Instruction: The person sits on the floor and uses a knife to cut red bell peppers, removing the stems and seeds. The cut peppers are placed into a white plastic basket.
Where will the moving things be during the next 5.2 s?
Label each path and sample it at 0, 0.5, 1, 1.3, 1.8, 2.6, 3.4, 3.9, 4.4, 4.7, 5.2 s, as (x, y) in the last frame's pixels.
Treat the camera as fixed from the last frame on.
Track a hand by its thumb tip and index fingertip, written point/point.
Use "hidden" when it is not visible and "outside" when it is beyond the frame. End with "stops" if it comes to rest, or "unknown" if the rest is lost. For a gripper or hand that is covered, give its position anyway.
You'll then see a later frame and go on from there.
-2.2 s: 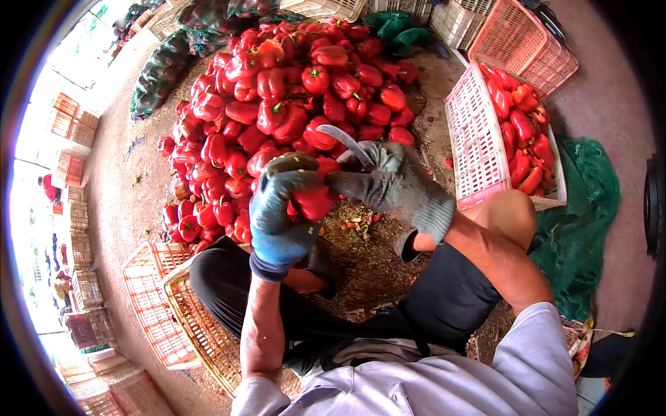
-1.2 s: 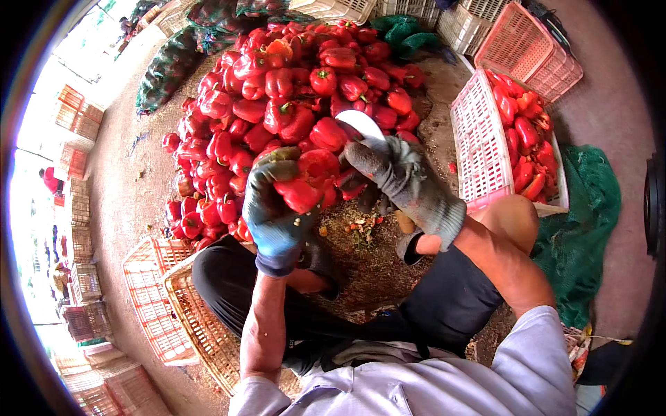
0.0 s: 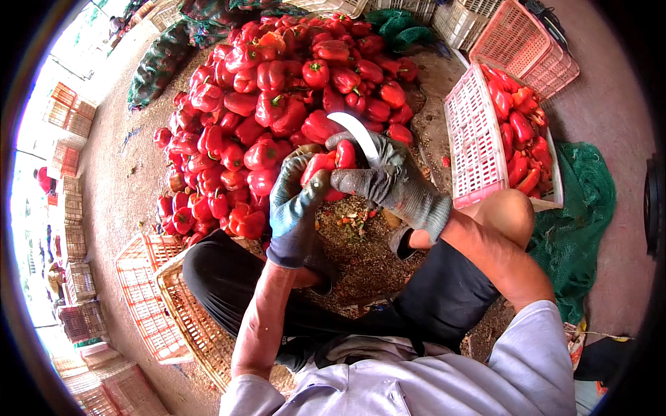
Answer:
curved knife with wooden handle: (362, 136) (362, 120) (366, 117) (365, 121) (367, 121) (360, 139) (382, 121) (367, 132) (358, 151) (379, 117) (374, 123)
red bell pepper: (329, 167) (323, 154) (335, 160) (337, 159) (342, 157) (334, 166) (343, 157) (347, 168) (339, 175) (341, 154) (341, 184)
left hand: (323, 171)/(319, 153) (304, 152)/(312, 146) (303, 162)/(313, 148) (322, 167)/(317, 148) (329, 172)/(321, 147) (333, 166)/(333, 158) (338, 179)/(338, 158) (344, 187)/(342, 175) (333, 186)/(328, 167) (335, 175)/(335, 159) (333, 179)/(333, 168)
right hand: (337, 182)/(333, 133) (338, 161)/(334, 133) (346, 164)/(343, 149) (349, 164)/(346, 157) (355, 158)/(343, 128) (348, 169)/(342, 150) (355, 158)/(352, 142) (353, 173)/(345, 155) (348, 180)/(335, 162) (356, 154)/(350, 137) (341, 177)/(328, 154)

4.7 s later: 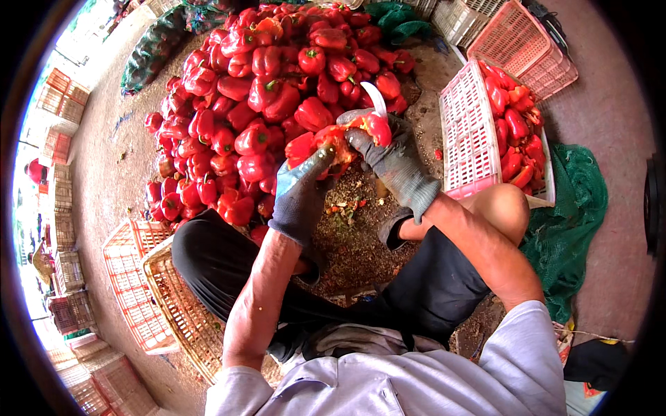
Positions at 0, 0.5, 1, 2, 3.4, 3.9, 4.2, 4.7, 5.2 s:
curved knife with wooden handle: (378, 103) (373, 108) (367, 114) (384, 97) (395, 73) (501, 56) (546, 57) (556, 128) (508, 35)
red bell pepper: (337, 138) (336, 168) (330, 143) (352, 130) (367, 116) (351, 139) (524, 74) hidden hidden
left hand: (331, 159)/(331, 144) (327, 164)/(328, 153) (311, 161)/(320, 144) (329, 164)/(325, 146) (351, 152)/(349, 141) (355, 165)/(360, 141) (363, 129)/(360, 117) (183, 262)/(181, 258) (198, 313)/(190, 307)
right hand: (352, 138)/(348, 121) (337, 160)/(326, 135) (341, 158)/(336, 131) (365, 140)/(358, 123) (368, 119)/(370, 92) (390, 141)/(385, 121) (529, 78)/(536, 64) (552, 140)/(551, 133) (496, 47)/(486, 27)

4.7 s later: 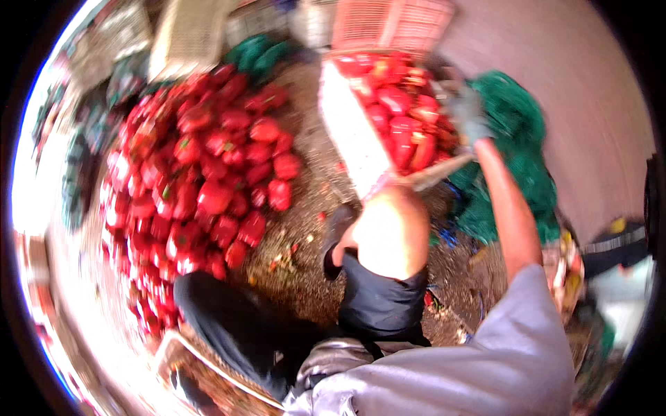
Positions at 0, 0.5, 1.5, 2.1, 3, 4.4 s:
curved knife with wooden handle: (450, 81) (321, 33) (225, 142) (221, 182) (219, 193) (201, 162)
large red bell pepper: hidden hidden (204, 221) (195, 206) (195, 192) (202, 202)
left hand: (177, 359)/(174, 356) (212, 394)/(204, 391) (213, 222)/(184, 227) (205, 218)/(184, 194) (212, 203)/(174, 168) (195, 210)/(200, 198)
right hand: (449, 97)/(447, 89) (311, 56)/(302, 37) (208, 162)/(214, 162) (221, 194)/(224, 190) (210, 210)/(233, 199) (200, 224)/(194, 180)

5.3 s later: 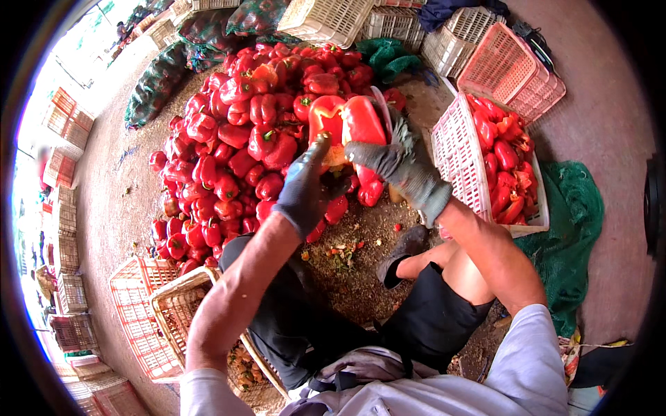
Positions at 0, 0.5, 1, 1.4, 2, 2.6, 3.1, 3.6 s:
curved knife with wooden handle: (384, 111) (410, 98) (385, 104) (358, 124) (349, 112) (413, 97) (322, 151) hidden
large red bell pepper: (347, 127) (364, 121) (357, 157) (359, 150) (333, 148) (368, 149) (326, 230) (351, 230)
left hand: (339, 162)/(338, 148) (335, 157)/(332, 132) (341, 136)/(328, 131) (351, 167)/(332, 163) (299, 145)/(274, 137) (255, 186)/(225, 164) (300, 196)/(290, 156) (332, 192)/(326, 184)
right hand: (347, 154)/(360, 108) (379, 136)/(378, 108) (365, 147)/(364, 119) (373, 144)/(373, 122) (352, 148)/(355, 115) (386, 125)/(387, 111) (346, 222)/(318, 180) (339, 215)/(329, 196)

